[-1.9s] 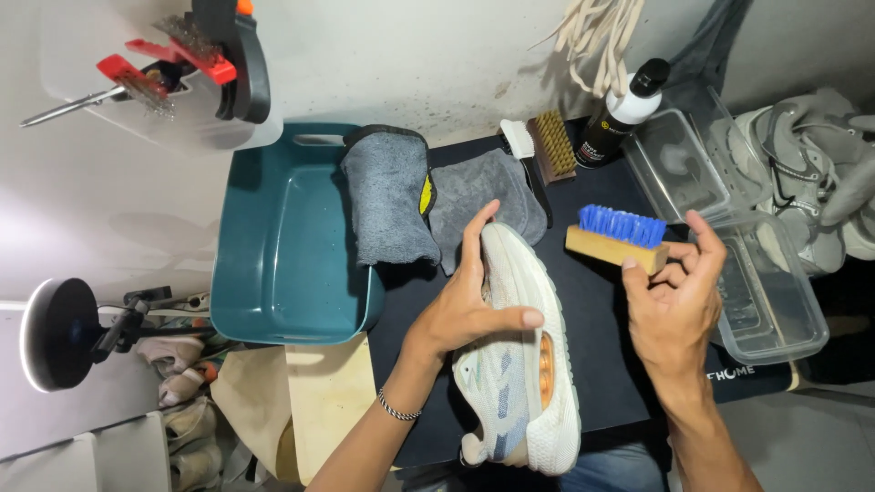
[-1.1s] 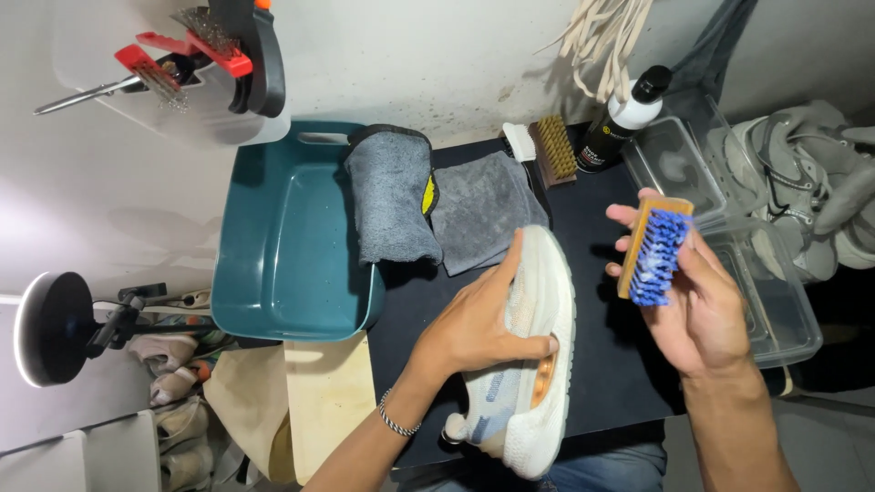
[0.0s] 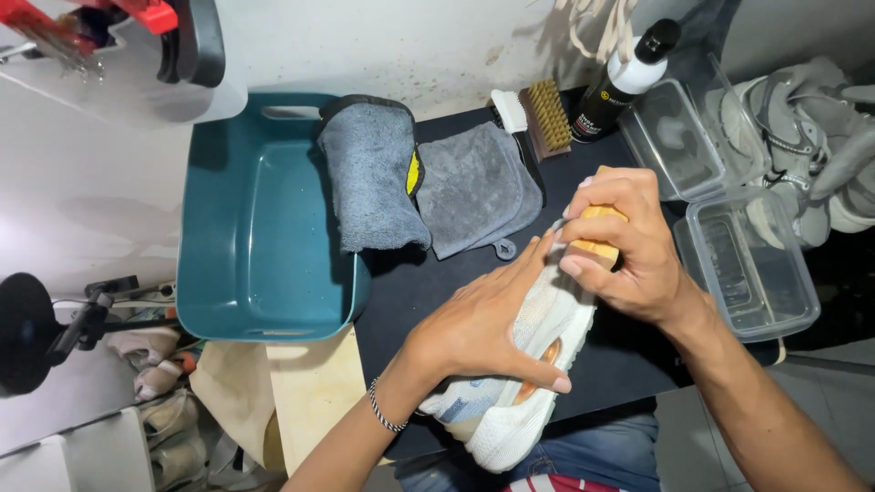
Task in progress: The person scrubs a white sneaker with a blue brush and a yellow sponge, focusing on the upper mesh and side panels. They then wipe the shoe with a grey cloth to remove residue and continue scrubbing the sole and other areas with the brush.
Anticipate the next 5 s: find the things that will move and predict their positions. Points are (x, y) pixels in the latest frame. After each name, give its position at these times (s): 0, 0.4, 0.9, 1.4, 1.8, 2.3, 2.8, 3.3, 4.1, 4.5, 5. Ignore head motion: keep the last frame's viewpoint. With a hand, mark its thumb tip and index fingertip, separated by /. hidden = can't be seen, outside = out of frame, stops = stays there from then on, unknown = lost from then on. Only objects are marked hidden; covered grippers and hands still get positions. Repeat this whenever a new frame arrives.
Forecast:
white sneaker: (533, 342) (532, 342) (526, 342) (532, 343) (536, 346) (533, 348) (533, 348) (535, 346) (527, 343) (515, 385) (527, 345)
wooden brush with blue bristles: (593, 238) (600, 226) (585, 310) (623, 197) (727, 105) (708, 106) (751, 86) (757, 110) (576, 332) (565, 311) (584, 281)
left hand: (567, 391)/(545, 230) (564, 387)/(543, 228) (557, 382)/(545, 233) (568, 388)/(544, 225) (569, 388)/(543, 230) (571, 391)/(545, 230) (571, 390)/(545, 231) (572, 388)/(546, 229) (558, 382)/(551, 238) (566, 375)/(562, 242) (567, 391)/(545, 237)
right hand: (565, 255)/(563, 238) (586, 219)/(574, 203) (541, 370)/(546, 341) (638, 143)/(612, 176) (716, 108)/(757, 73) (682, 130)/(735, 81) (737, 95)/(790, 49) (742, 110)/(798, 68) (538, 395)/(548, 350) (529, 359)/(503, 323) (545, 335)/(547, 303)

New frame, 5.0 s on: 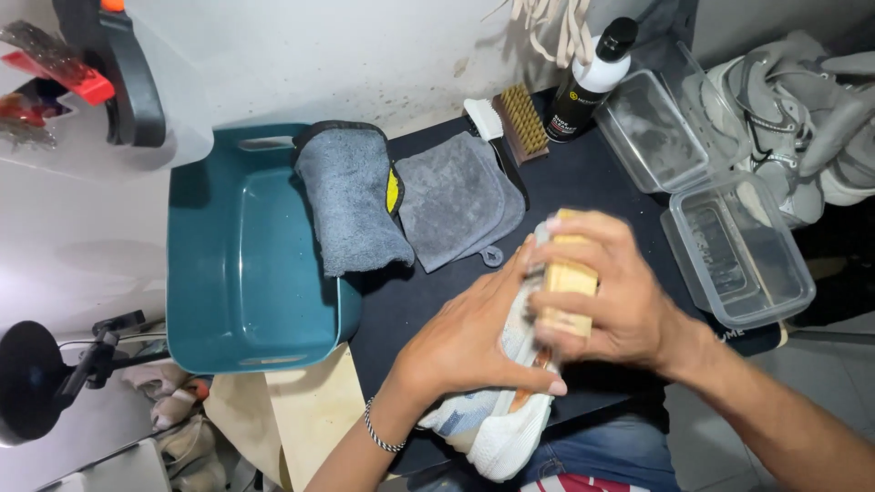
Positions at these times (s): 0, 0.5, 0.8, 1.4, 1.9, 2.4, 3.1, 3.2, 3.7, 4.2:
white sneaker: (520, 350) (524, 349) (524, 348) (501, 401) (523, 350) (527, 349) (524, 351) (524, 352) (525, 352) (516, 353)
wooden brush with blue bristles: (569, 282) (588, 245) (596, 265) (542, 326) (567, 242) (569, 201) (565, 252) (567, 221) (590, 247) (568, 333)
left hand: (561, 394)/(531, 240) (560, 394)/(531, 232) (562, 393)/(532, 235) (553, 365)/(534, 242) (562, 392)/(530, 237) (565, 393)/(526, 229) (561, 392)/(544, 234) (561, 394)/(529, 227) (560, 395)/(522, 233) (546, 397)/(530, 233)
right hand: (534, 339)/(535, 307) (568, 259)/(561, 246) (568, 316)/(569, 286) (507, 400)/(499, 371) (535, 287)/(532, 269) (551, 181)/(542, 194) (536, 303)/(528, 296) (547, 222)/(538, 227) (566, 281)/(559, 268) (538, 429)/(523, 389)

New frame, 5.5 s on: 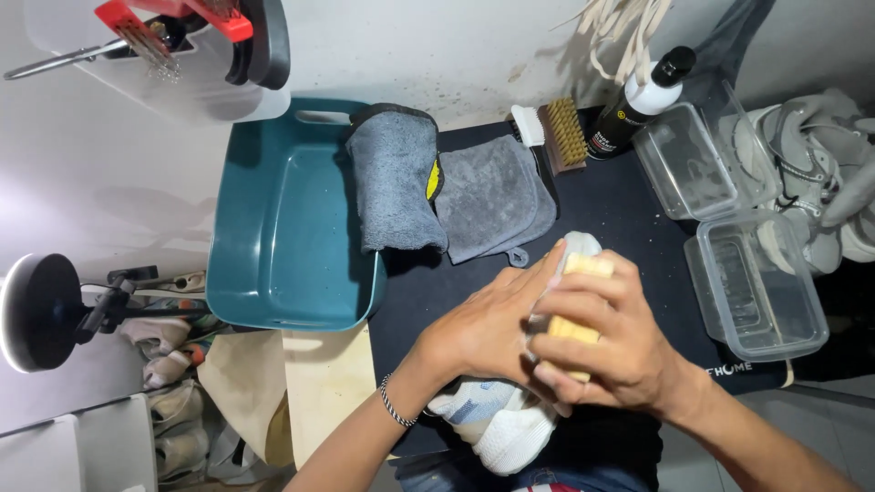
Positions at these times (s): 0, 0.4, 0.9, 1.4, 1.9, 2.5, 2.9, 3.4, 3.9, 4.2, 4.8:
white sneaker: (517, 399) (514, 397) (539, 348) (541, 352) (545, 353) (545, 353) (543, 350) (540, 349) (542, 350) (538, 351) (532, 352)
wooden brush with blue bristles: (577, 314) (575, 305) (602, 246) (607, 240) (612, 247) (606, 262) (596, 257) (608, 264) (621, 243) (606, 268) (588, 301)
left hand: (565, 400)/(561, 242) (564, 415)/(591, 265) (566, 407)/(576, 263) (566, 416)/(570, 233) (568, 418)/(572, 237) (568, 413)/(565, 231) (567, 409)/(574, 247) (569, 412)/(558, 237) (569, 412)/(560, 233) (566, 409)/(555, 236) (563, 416)/(561, 237)
right hand: (543, 373)/(536, 348) (543, 363)/(534, 343) (570, 277)/(566, 264) (585, 254)/(573, 246) (588, 264)/(580, 257) (591, 311)/(572, 306) (571, 302)/(563, 297) (579, 307)/(571, 289) (588, 270)/(578, 246) (564, 328)/(555, 299) (549, 370)/(543, 350)

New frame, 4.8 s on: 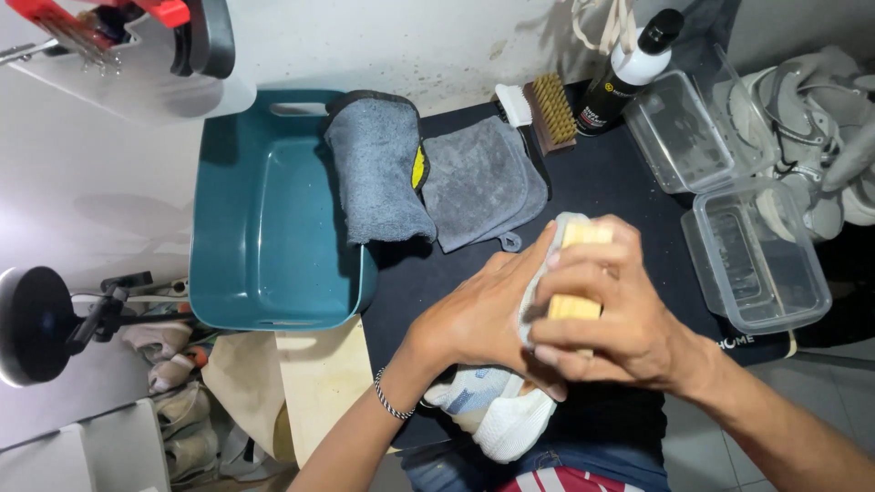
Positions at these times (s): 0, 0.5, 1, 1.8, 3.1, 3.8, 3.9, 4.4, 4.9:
white sneaker: (525, 339) (532, 333) (530, 333) (537, 336) (544, 337) (530, 332) (546, 331) (542, 331) (529, 324)
wooden brush with blue bristles: (578, 284) (589, 304) (599, 277) (606, 249) (629, 190) (586, 281) (615, 223) (620, 257) (583, 317)
left hand: (559, 402)/(550, 220) (549, 385)/(548, 224) (554, 398)/(544, 222) (561, 400)/(556, 216) (574, 393)/(545, 222) (574, 361)/(566, 230) (579, 380)/(560, 216) (575, 387)/(549, 215) (578, 380)/(549, 214)
right hand: (541, 357)/(534, 336) (546, 382)/(552, 367) (564, 340)/(564, 322) (570, 272)/(571, 260) (674, 158)/(643, 181) (547, 339)/(550, 312) (574, 241)/(576, 235) (571, 295)/(577, 278) (543, 397)/(544, 364)

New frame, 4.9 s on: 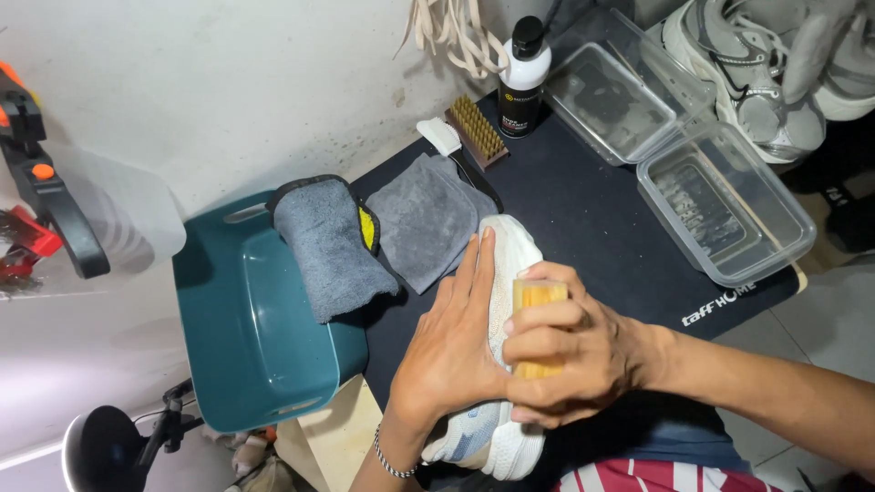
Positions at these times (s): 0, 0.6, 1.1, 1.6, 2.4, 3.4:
wooden brush with blue bristles: (539, 331) (552, 257) (548, 283) (534, 241) (552, 263) (551, 331)
left hand: (557, 392)/(491, 233) (557, 397)/(486, 235) (547, 404)/(487, 243) (548, 405)/(491, 241) (533, 409)/(475, 239) (520, 409)/(481, 242)
right hand: (515, 423)/(514, 387) (513, 307)/(515, 284) (522, 352)/(520, 329) (507, 263)/(507, 258) (540, 335)/(530, 309) (529, 419)/(535, 386)

